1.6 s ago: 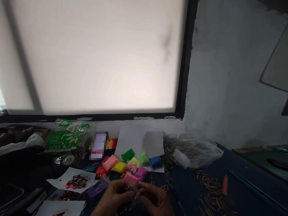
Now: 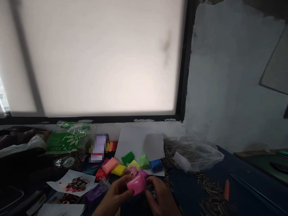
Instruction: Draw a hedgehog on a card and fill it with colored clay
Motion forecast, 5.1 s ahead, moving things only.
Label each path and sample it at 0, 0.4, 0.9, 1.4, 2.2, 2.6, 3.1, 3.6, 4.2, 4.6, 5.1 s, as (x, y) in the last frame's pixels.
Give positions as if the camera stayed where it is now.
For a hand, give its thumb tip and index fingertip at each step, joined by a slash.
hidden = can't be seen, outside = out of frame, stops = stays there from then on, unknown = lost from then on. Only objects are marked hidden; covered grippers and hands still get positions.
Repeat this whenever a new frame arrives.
pink clay packet: (136, 184) (146, 189) (146, 193) (142, 187) (130, 204) (130, 197) (119, 193) stops
dark purple clay packet: (97, 193) (97, 193) (97, 193) (90, 195) (123, 182) (140, 190) (144, 188) (138, 197) (137, 206) (135, 205) (134, 204)
left hand: (136, 191)/(137, 180) (128, 190)/(134, 181) (122, 180)/(128, 177) (100, 193)/(116, 172) (129, 175)/(131, 171) (138, 199)/(142, 177) (133, 193)/(135, 173) (139, 195)/(141, 191) (142, 196)/(141, 197) (144, 203)/(139, 201) (144, 204)/(137, 199)
right hand: (146, 191)/(142, 187) (150, 174)/(153, 190) (151, 177)/(152, 188) (147, 183)/(146, 185) (137, 200)/(134, 204) (144, 182)/(143, 192) (147, 178)/(146, 185) (144, 184)/(149, 197) (144, 202)/(142, 202) (146, 207)/(142, 209) (144, 205)/(140, 213)

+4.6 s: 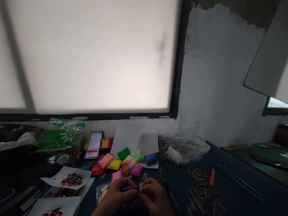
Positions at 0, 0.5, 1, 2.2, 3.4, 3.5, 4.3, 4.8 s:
dark purple clay packet: (130, 193) (130, 192) (130, 194) (129, 196) (134, 186) (127, 178) (122, 178) (122, 178)
left hand: (139, 192)/(134, 191) (139, 192)/(132, 189) (137, 198)/(134, 190) (136, 181)/(135, 187) (137, 192)/(136, 180) (130, 184)/(129, 177) (141, 181)/(134, 195) (145, 198)/(137, 201)
right hand: (141, 196)/(137, 197) (139, 194)/(136, 201) (142, 200)/(138, 202) (143, 187)/(140, 191) (143, 187)/(145, 193) (143, 185)/(144, 191) (140, 194)/(140, 197) (139, 205)/(144, 204)

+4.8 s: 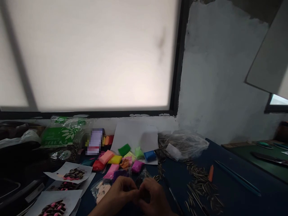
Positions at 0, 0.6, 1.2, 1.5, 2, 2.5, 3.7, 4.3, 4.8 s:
left hand: (144, 192)/(136, 195) (135, 176)/(132, 182) (135, 174)/(130, 182) (136, 174)/(130, 186) (138, 178)/(134, 191) (144, 180)/(135, 196) (128, 183)/(131, 190) (131, 183)/(132, 190) (130, 193)/(134, 198)
right hand: (138, 199)/(143, 198) (139, 197)/(134, 201) (142, 185)/(139, 190) (146, 181)/(146, 191) (140, 187)/(137, 185) (140, 186)/(138, 192) outside outside outside

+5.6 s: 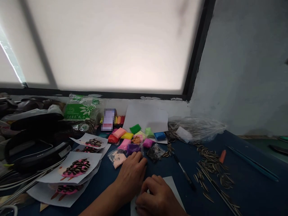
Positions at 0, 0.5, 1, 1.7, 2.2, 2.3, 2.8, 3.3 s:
right hand: (139, 197)/(140, 205) (141, 196)/(141, 204) (139, 197)/(139, 202) (130, 199)/(141, 207) (132, 199)/(140, 209) (133, 197)/(141, 209) (136, 199)/(139, 206) (136, 198)/(141, 207)

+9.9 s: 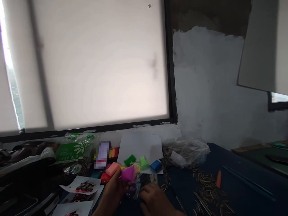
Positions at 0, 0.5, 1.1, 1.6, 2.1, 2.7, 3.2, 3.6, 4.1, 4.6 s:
dark purple clay packet: (133, 191) (132, 189) (131, 187) (130, 178) (135, 184) (134, 187) (136, 187) (135, 188) (137, 186) (130, 179)
magenta clay packet: (128, 174) (137, 184) (146, 176) (139, 185) (142, 190) (140, 189) (140, 190) (139, 190) (139, 187) (138, 184)
left hand: (127, 164)/(128, 169) (139, 179)/(139, 176) (126, 196)/(132, 177) (137, 184)/(135, 176) (139, 188)/(139, 182) (140, 184)/(140, 183) (140, 182)/(138, 183) (139, 180)/(136, 189) (140, 187)/(138, 181) (129, 169)/(130, 175)
right hand: (142, 207)/(137, 201) (145, 183)/(141, 185) (152, 179)/(153, 184) (144, 187)/(141, 190) (139, 178)/(141, 184) (139, 184)/(142, 189) (140, 185)/(142, 188) (140, 188)/(143, 189) (139, 184)/(143, 187) (142, 188)/(140, 192)

